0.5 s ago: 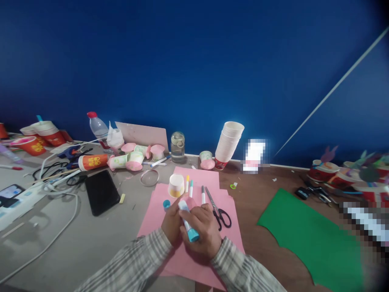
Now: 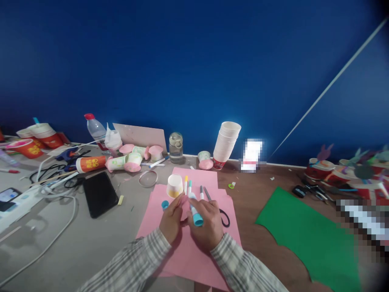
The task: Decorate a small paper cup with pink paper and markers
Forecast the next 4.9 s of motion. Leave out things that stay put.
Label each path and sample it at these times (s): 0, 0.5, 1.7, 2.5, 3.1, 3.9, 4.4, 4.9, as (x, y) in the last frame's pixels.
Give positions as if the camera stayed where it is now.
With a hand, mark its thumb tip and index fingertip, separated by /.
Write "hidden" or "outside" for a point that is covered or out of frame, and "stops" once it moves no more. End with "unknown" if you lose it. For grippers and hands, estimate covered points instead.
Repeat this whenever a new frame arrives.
blue and white glue stick: (195, 210) (205, 200) (191, 214) (193, 215) (211, 203) (200, 203) (190, 216) (193, 213)
left hand: (185, 204)/(184, 194) (190, 212)/(188, 196) (187, 205)/(189, 200) (186, 203)/(188, 200) (180, 204)/(182, 195) (190, 211)/(190, 199) (187, 205)/(188, 197) unknown
right hand: (190, 210)/(189, 199) (198, 203)/(201, 188) (186, 215)/(183, 205) (188, 218)/(185, 205) (204, 203)/(205, 191) (195, 206)/(196, 190) (183, 221)/(181, 206) (187, 213)/(185, 202)

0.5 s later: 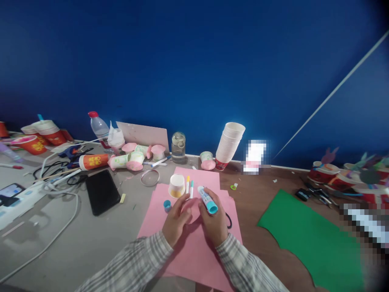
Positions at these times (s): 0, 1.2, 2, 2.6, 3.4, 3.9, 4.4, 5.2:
blue and white glue stick: (207, 200) (193, 214) (195, 215) (213, 203) (202, 203) (192, 216) (195, 213) (210, 201)
shallow pink paper cone: (191, 211) (186, 211) (184, 212) (182, 204) (188, 212) (183, 211) (185, 210) (187, 210)
left hand: (193, 212)/(189, 196) (190, 205)/(191, 200) (188, 203)/(190, 200) (182, 204)/(184, 195) (192, 211)/(192, 199) (189, 205)/(190, 197) unknown
right hand: (200, 203)/(203, 189) (188, 215)/(185, 205) (190, 218)/(187, 205) (207, 204)/(207, 191) (197, 206)/(198, 191) (185, 221)/(183, 206) (188, 213)/(187, 202) (203, 201)/(203, 191)

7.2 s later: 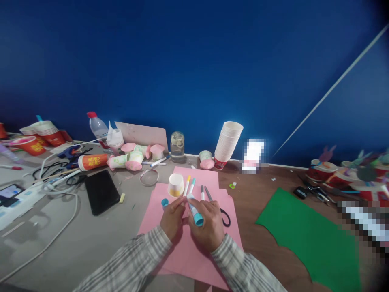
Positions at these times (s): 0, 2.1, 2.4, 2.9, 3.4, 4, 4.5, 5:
blue and white glue stick: (195, 211) (193, 213) (190, 213) (211, 195) (219, 188) (212, 186) (225, 185) (222, 186)
shallow pink paper cone: (185, 208) (184, 207) (184, 206) (181, 203) (184, 205) (182, 208) (145, 178) hidden
left hand: (187, 203)/(189, 197) (177, 199)/(185, 196) (175, 196)/(184, 194) (169, 189)/(185, 193) (175, 194)/(191, 198) (163, 190)/(189, 191) (135, 178)/(148, 167) unknown
right hand: (189, 210)/(188, 201) (188, 212)/(188, 207) (185, 216)/(184, 205) (207, 200)/(207, 189) (228, 187)/(217, 180) (210, 197)/(207, 188) (222, 188)/(224, 179) unknown

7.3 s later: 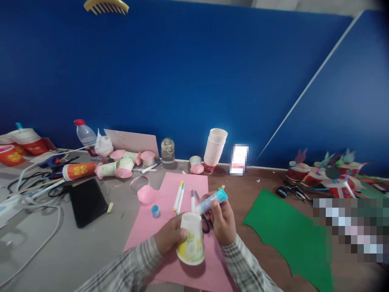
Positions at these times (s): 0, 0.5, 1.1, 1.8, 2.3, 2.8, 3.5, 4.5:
blue and white glue stick: (211, 202) (213, 202) (205, 210) (203, 213) hidden hidden (201, 219) (205, 211)
small white and yellow paper cup: (191, 238) (187, 230) (189, 227) (188, 224) (185, 226) (184, 222) (182, 217) (185, 216)
left hand: (186, 232)/(196, 222) (179, 213)/(193, 217) (186, 218)/(192, 214) (185, 215)/(190, 212) (176, 209)/(193, 215) unknown
right hand: (215, 200)/(209, 198) (216, 202)/(209, 199) (204, 212)/(199, 205) (201, 215)/(199, 205) unknown

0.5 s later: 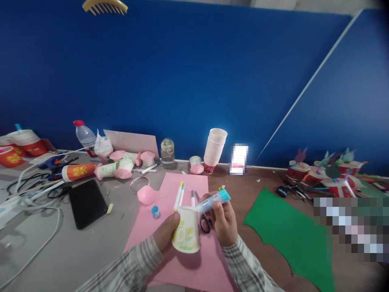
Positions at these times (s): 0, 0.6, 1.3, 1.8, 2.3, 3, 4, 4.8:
blue and white glue stick: (213, 202) (205, 210) (203, 213) hidden hidden (201, 219) (205, 211) (209, 201)
small white and yellow paper cup: (187, 230) (189, 227) (188, 225) (184, 227) (184, 223) (182, 217) (185, 217) (186, 214)
left hand: (179, 214)/(193, 217) (186, 218)/(192, 214) (185, 216)/(190, 213) (176, 209)/(193, 216) unknown
right hand: (216, 202)/(209, 199) (204, 212)/(199, 205) (201, 215)/(199, 205) unknown

